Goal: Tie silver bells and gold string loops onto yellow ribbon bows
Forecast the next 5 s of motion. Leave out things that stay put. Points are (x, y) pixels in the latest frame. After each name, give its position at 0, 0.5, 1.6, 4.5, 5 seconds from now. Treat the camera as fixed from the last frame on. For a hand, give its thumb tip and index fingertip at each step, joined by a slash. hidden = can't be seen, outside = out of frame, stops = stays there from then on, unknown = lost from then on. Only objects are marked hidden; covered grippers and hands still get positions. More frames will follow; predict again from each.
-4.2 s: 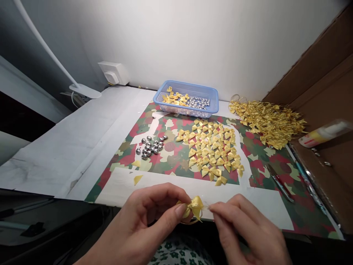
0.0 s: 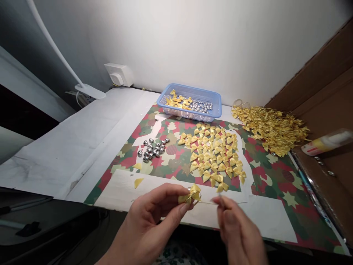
yellow ribbon bow with silver bell: (192, 195) (204, 196) (173, 189) hidden hidden
length of gold string: (211, 203) (217, 194) stops
thread snips: (222, 200) (259, 190) stops
left hand: (196, 204)/(192, 198) (197, 198)/(202, 182) (169, 178)/(163, 187) unknown
right hand: (234, 203)/(220, 196) (239, 193)/(234, 179) (183, 195)/(182, 199) (252, 123)/(254, 125) (265, 122)/(267, 122)

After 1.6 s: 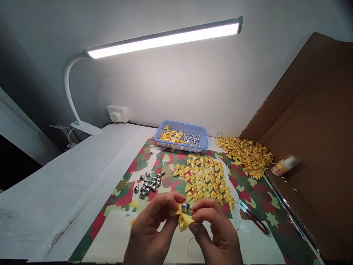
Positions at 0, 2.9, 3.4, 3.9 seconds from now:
thread snips: (253, 217) (253, 217) (253, 217) (252, 208)
right hand: (192, 221)/(191, 226) (237, 152)/(238, 153) (246, 151)/(247, 151) (257, 214)/(258, 213)

